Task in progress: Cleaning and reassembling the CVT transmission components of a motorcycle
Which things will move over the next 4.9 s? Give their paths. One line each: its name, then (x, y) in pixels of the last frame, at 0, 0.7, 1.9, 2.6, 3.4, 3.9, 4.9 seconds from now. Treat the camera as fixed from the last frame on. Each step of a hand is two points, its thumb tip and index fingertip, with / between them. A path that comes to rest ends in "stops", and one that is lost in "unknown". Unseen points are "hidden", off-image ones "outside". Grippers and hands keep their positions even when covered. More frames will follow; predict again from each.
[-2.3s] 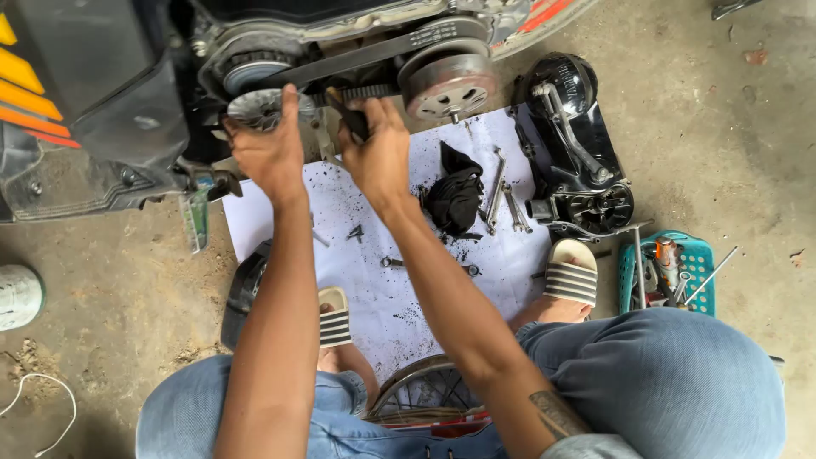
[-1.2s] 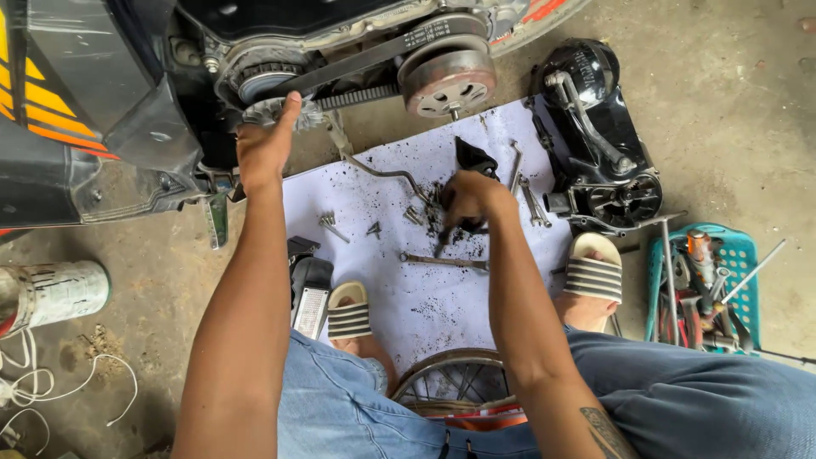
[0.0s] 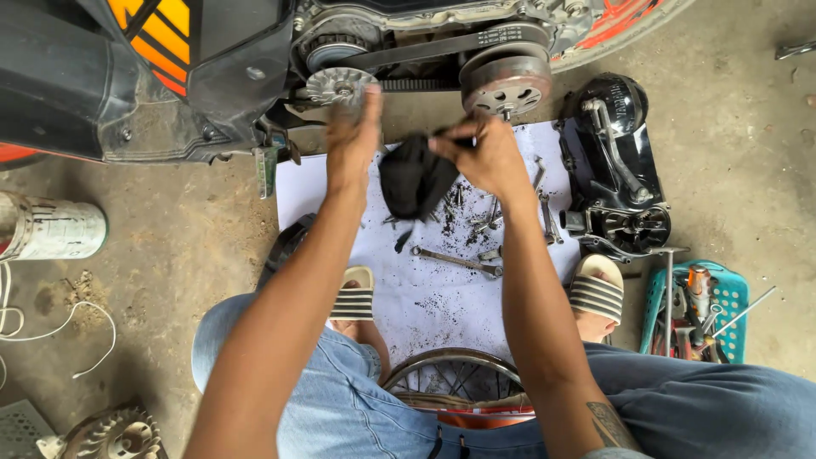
black cleaning rag: (416, 176) (349, 51) (373, 55) (355, 52) (374, 88) (406, 56) (380, 90)
left hand: (370, 85)/(336, 103) (346, 79)/(336, 68) (329, 72)/(325, 77) (312, 63)/(309, 72) (311, 67)/(304, 72) (319, 75)/(311, 80) (295, 101)/(320, 112)
right hand: (430, 147)/(435, 139) (338, 68)/(355, 48) (390, 76)/(394, 81) (356, 77)/(376, 36) (387, 81)/(403, 84) (318, 75)/(326, 50) (308, 99)/(303, 87)

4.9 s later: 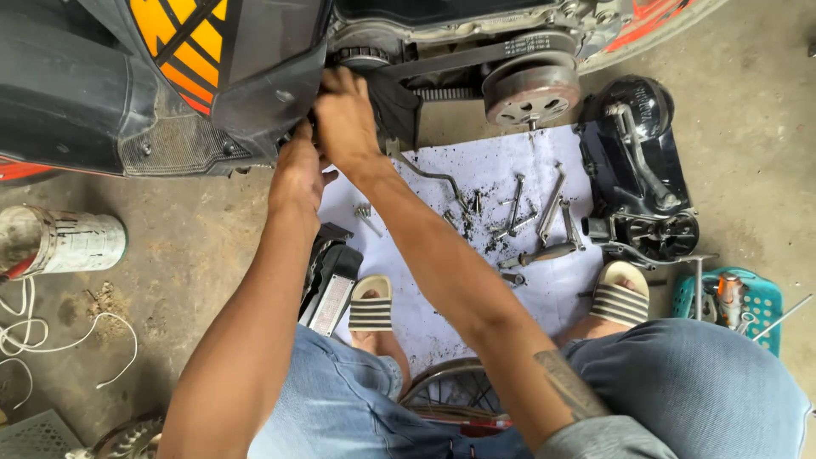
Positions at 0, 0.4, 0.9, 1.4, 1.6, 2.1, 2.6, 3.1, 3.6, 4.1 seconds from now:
black cleaning rag: (393, 108) (393, 90) (360, 136) (310, 108) (299, 107) (341, 148) (340, 148) (321, 89) (301, 113) (350, 136)
left hand: (304, 120)/(330, 128) (303, 125)/(327, 124) (289, 128)/(306, 129) (305, 145)/(310, 143) (304, 158)/(297, 137) (312, 152)/(322, 163) (322, 145)/(328, 143) (320, 143)/(324, 140) (330, 161)/(331, 159) (353, 159)/(345, 154)
right hand: (318, 115)/(312, 103) (324, 100)/(328, 92) (308, 97)/(321, 72) (285, 116)/(312, 66) (298, 127)/(302, 72) (280, 130)/(311, 96) (283, 121)/(308, 65) (299, 105)/(321, 54) (300, 140)/(312, 92) (285, 122)/(310, 73)

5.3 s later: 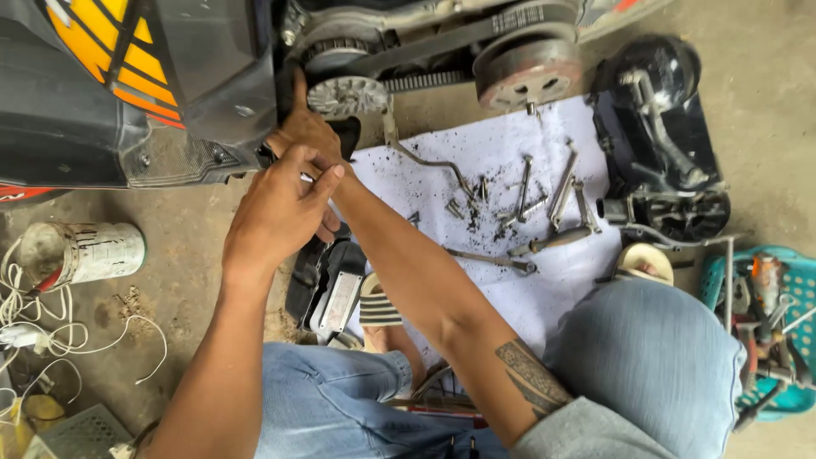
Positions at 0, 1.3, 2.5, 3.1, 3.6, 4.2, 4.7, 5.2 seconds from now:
black cleaning rag: (344, 134) (413, 163) (392, 108) (362, 138) (382, 181) (394, 189) stops
left hand: (337, 178)/(327, 178) (375, 177)/(355, 165) (357, 209)/(342, 189) (364, 201)/(347, 190) (359, 201)/(345, 189) (355, 213)/(346, 188) (357, 211)/(350, 192) (344, 191)/(331, 172)
right hand: (252, 122)/(304, 68) (431, 142)/(414, 130) (394, 89)/(368, 51) (373, 104)/(369, 62) (361, 66)/(376, 47) (368, 57)/(378, 18) (381, 64)/(389, 49) (359, 59)/(371, 51)

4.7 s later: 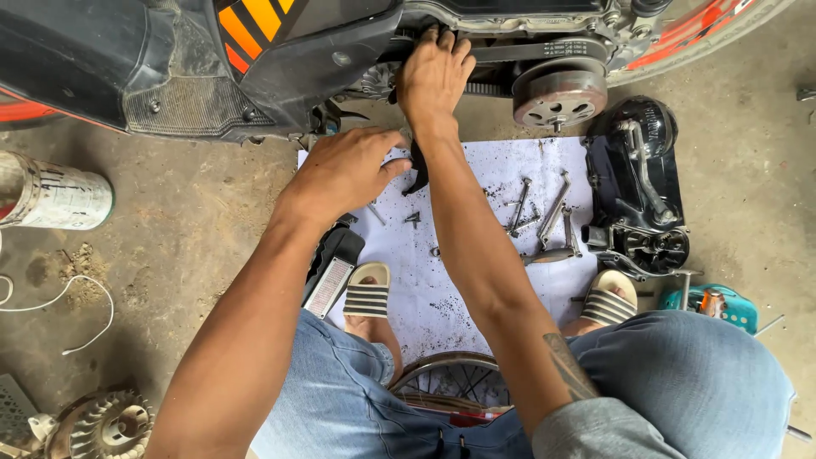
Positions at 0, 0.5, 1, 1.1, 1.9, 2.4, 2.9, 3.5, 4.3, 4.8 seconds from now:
black cleaning rag: (417, 168) (413, 171) (417, 169) (414, 164) (422, 152) (417, 150) (418, 155) (421, 157) (440, 134) (421, 136)
left hand: (401, 164)/(393, 149) (386, 150)/(372, 133) (384, 150)/(372, 140) (385, 150)/(372, 138) (380, 155)/(371, 142) (385, 156)/(377, 137) (387, 154)/(379, 136) (391, 166)/(379, 139) (393, 168)/(378, 147) (376, 168)/(364, 141)
right hand: (424, 55)/(432, 45) (404, 47)/(414, 43) (395, 63)/(383, 45) (384, 52)/(391, 56) (407, 49)/(412, 56) (413, 62)/(410, 43) (403, 62)/(401, 47) (403, 60)/(409, 50) (453, 95)/(455, 87) (418, 67)/(422, 62)

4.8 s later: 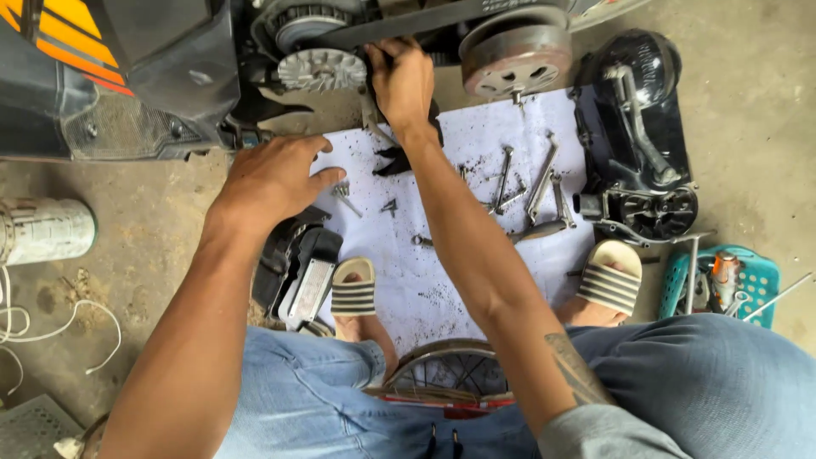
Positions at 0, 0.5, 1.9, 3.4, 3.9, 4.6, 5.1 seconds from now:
black cleaning rag: (388, 128) (396, 111) (382, 123) (377, 129) (387, 155) (379, 145) (369, 134)
left hand: (334, 176)/(320, 146) (331, 174)/(316, 150) (337, 178)/(331, 151) (339, 168)/(338, 140) (339, 164)/(335, 137) (335, 143)/(324, 107) (335, 149)/(326, 111)
right hand: (371, 51)/(375, 44) (398, 96)/(401, 82) (357, 92)/(359, 54) (343, 115)/(362, 94) (361, 111)/(361, 55) (336, 112)/(356, 65) (331, 111)/(349, 98)

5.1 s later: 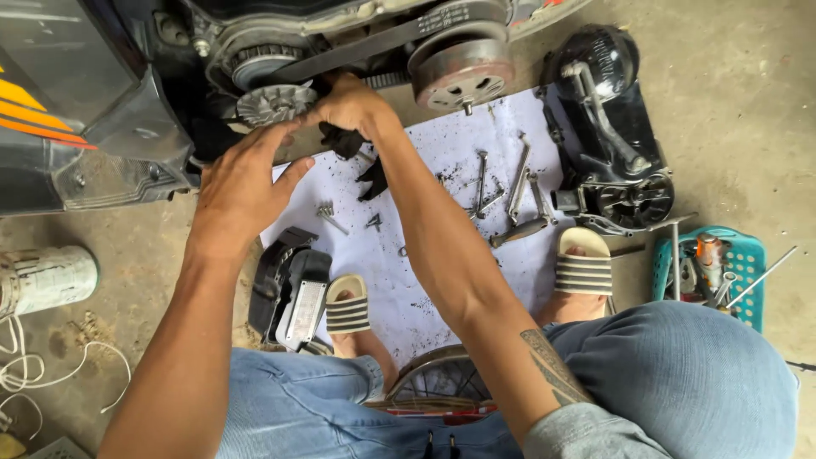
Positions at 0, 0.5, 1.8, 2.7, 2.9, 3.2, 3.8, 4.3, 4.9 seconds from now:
black cleaning rag: (347, 143) (356, 150) (364, 209) (392, 140) (384, 147) (355, 200) (374, 142) (375, 158) (389, 165)
left hand: (305, 163)/(292, 126) (307, 162)/(293, 122) (350, 157)/(357, 144) (298, 143)/(296, 133) (289, 141)/(289, 132) (251, 139)/(255, 137) (297, 172)/(295, 162) (306, 173)/(303, 161) (292, 162)/(283, 137)
right hand: (305, 124)/(324, 109) (311, 134)/(326, 101) (357, 211)/(365, 173) (354, 96)/(351, 87) (339, 105)/(333, 91) (320, 186)/(320, 186) (367, 120)/(374, 107) (336, 109)/(336, 112) (339, 117)/(332, 119)

